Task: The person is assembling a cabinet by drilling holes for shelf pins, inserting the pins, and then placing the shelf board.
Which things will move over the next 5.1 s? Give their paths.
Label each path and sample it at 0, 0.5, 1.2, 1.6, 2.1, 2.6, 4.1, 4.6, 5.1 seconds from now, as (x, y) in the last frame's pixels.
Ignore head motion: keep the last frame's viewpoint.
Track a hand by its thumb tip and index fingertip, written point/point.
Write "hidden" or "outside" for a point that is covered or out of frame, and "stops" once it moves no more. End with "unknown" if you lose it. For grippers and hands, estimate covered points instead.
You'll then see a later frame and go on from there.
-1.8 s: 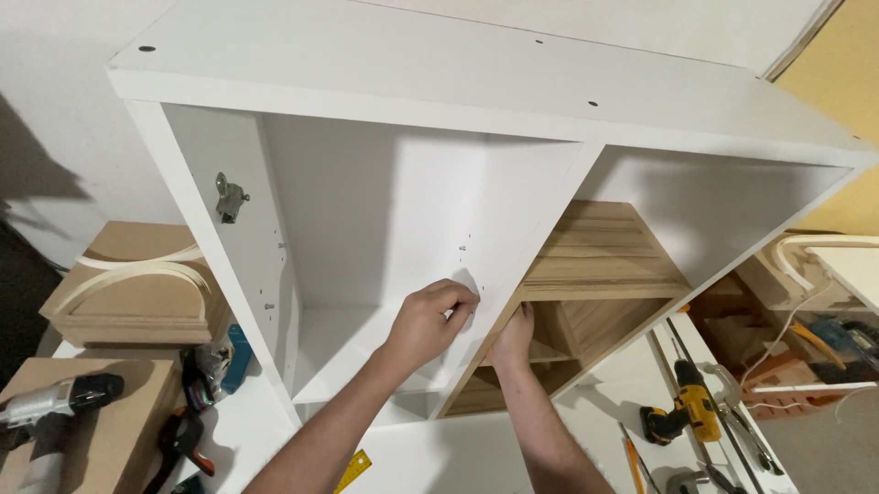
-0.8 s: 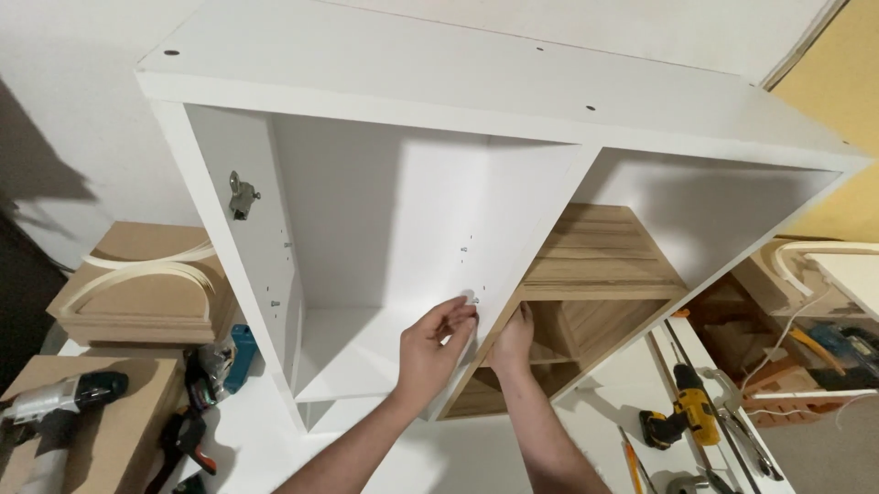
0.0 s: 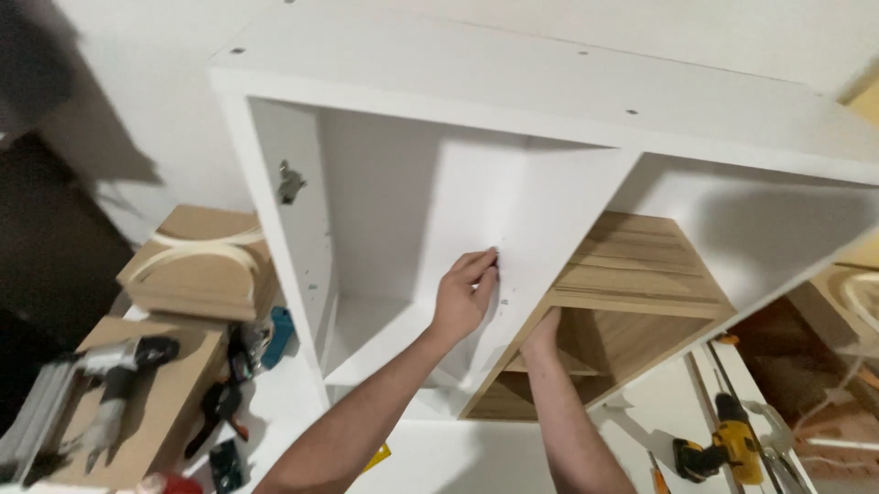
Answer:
small metal shelf pin: (312, 285) (312, 285) (316, 319) (316, 319) (318, 317) (317, 314) (318, 314) (317, 317) (314, 308)
left hand: (490, 269)/(494, 248) (400, 401)/(408, 391) (304, 347)/(296, 323) (308, 350)/(298, 323) (305, 351)/(296, 322) (308, 353)/(297, 324) (304, 356)/(296, 322) (304, 356)/(298, 321) (280, 292)/(311, 270)
right hand: (590, 274)/(591, 274) (517, 406)/(502, 434) (331, 314)/(323, 305) (331, 311)/(325, 309) (332, 312)/(330, 305) (332, 308)/(331, 300) (330, 308)/(327, 302) (329, 308)/(324, 309) (338, 269)/(337, 250)

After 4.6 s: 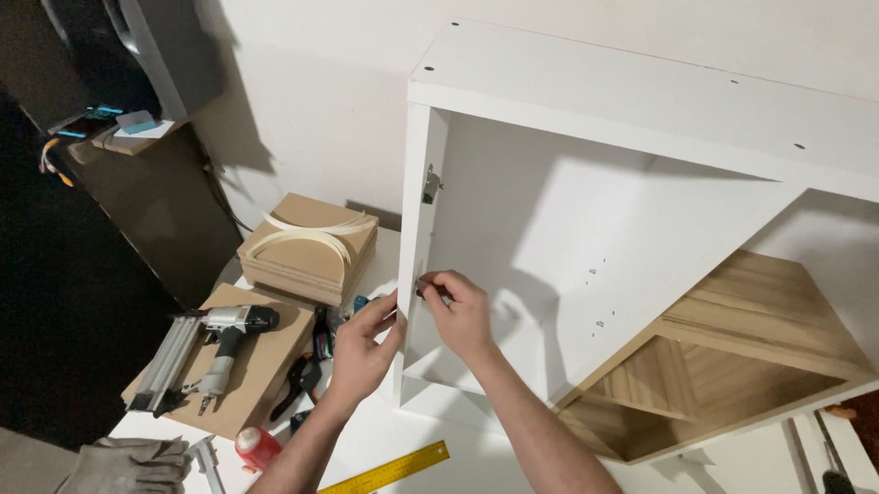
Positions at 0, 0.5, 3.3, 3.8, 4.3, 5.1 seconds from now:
white shelf board: hidden hidden (735, 410) (743, 365) outside outside
left hand: (402, 320)/(400, 289) (394, 260)/(417, 246) (728, 446)/(740, 401) (741, 356)/(726, 340) outside outside
right hand: (426, 283)/(422, 284) (437, 250)/(437, 234) unknown

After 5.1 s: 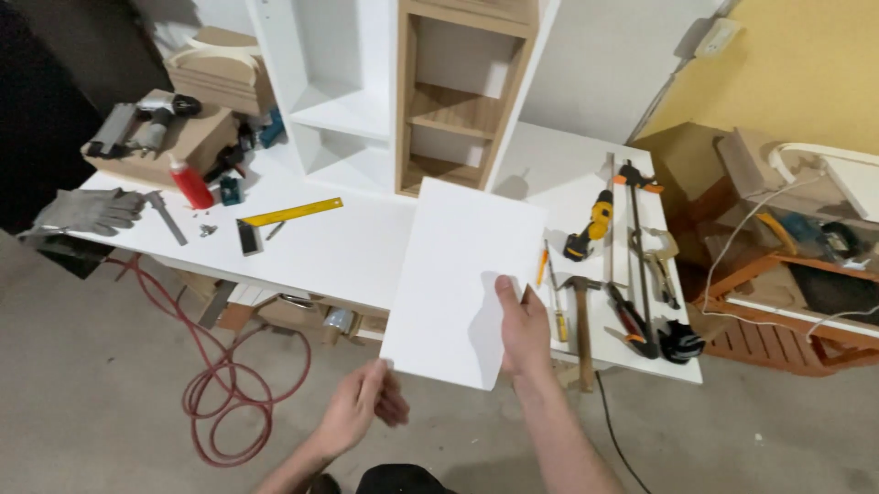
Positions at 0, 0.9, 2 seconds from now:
white shelf board: (460, 281) (234, 264) (363, 270)
left hand: (382, 361)/(400, 394) (200, 262)/(215, 261) (196, 276)/(202, 289)
right hand: (504, 280)/(498, 279) (274, 332)/(286, 325) (362, 305)/(345, 304)

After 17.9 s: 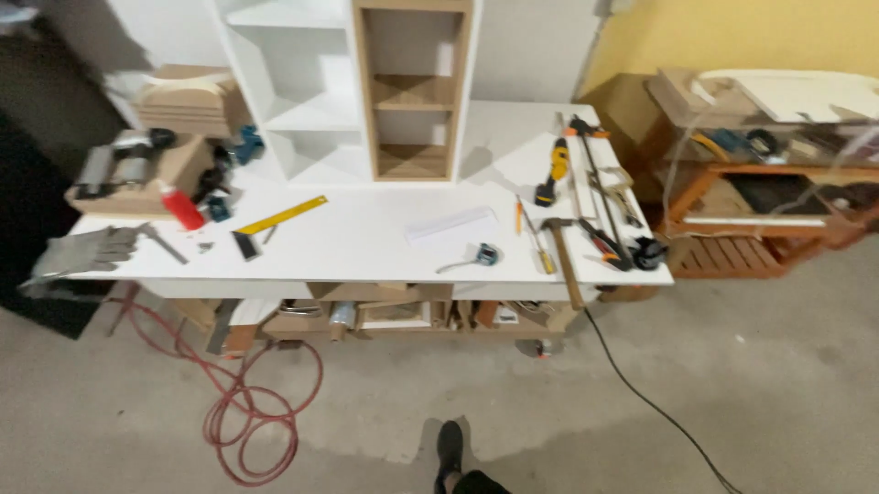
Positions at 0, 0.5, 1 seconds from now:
right hand: (517, 482)/(521, 490) (522, 395)/(523, 402) (481, 254)/(488, 249)

